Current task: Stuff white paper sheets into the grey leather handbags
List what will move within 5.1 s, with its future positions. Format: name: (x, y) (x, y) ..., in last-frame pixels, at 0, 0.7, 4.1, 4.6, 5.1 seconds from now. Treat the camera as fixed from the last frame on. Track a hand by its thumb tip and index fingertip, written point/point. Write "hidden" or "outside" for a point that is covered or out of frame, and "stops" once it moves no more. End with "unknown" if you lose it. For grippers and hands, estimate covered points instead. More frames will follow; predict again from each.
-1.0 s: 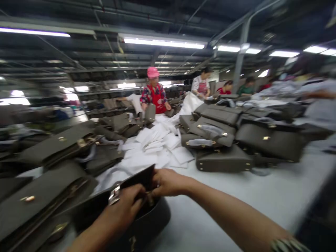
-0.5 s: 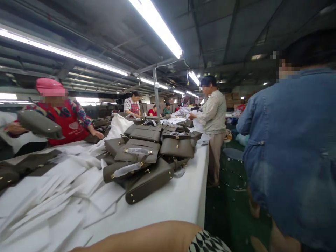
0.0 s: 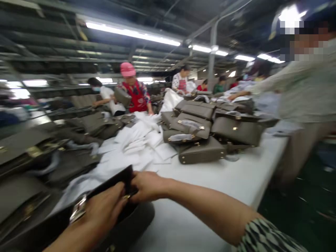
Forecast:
grey leather handbag: (108, 224) (96, 237) hidden hidden hidden
left hand: (134, 187)/(131, 188) (66, 234)/(73, 228) unknown
right hand: (126, 210)/(133, 201) (133, 203)/(136, 197) (98, 154)/(97, 151) (20, 171)/(26, 166) outside

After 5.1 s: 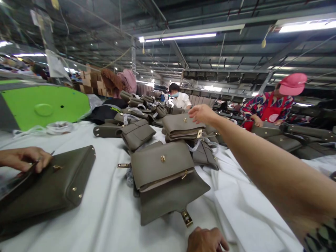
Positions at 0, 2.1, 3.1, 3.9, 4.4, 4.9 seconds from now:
grey leather handbag: (183, 127) hidden outside outside outside outside
left hand: (214, 240)/(214, 237) outside outside outside outside unknown

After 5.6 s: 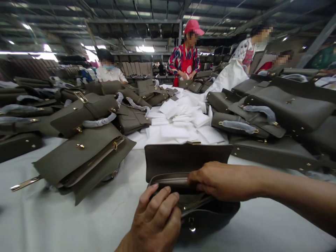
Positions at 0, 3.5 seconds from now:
grey leather handbag: (189, 193) (202, 161)
left hand: (178, 212)/(181, 210) (163, 179)/(165, 155)
right hand: (201, 189)/(195, 192) (190, 130)/(186, 131)

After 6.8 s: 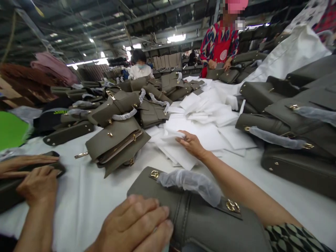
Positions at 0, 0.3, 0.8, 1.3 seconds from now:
grey leather handbag: (200, 217) (195, 225) (204, 218) (198, 212)
left hand: (143, 244)/(143, 229) outside/(169, 251) (173, 211)/(182, 207) (176, 207)/(184, 197)

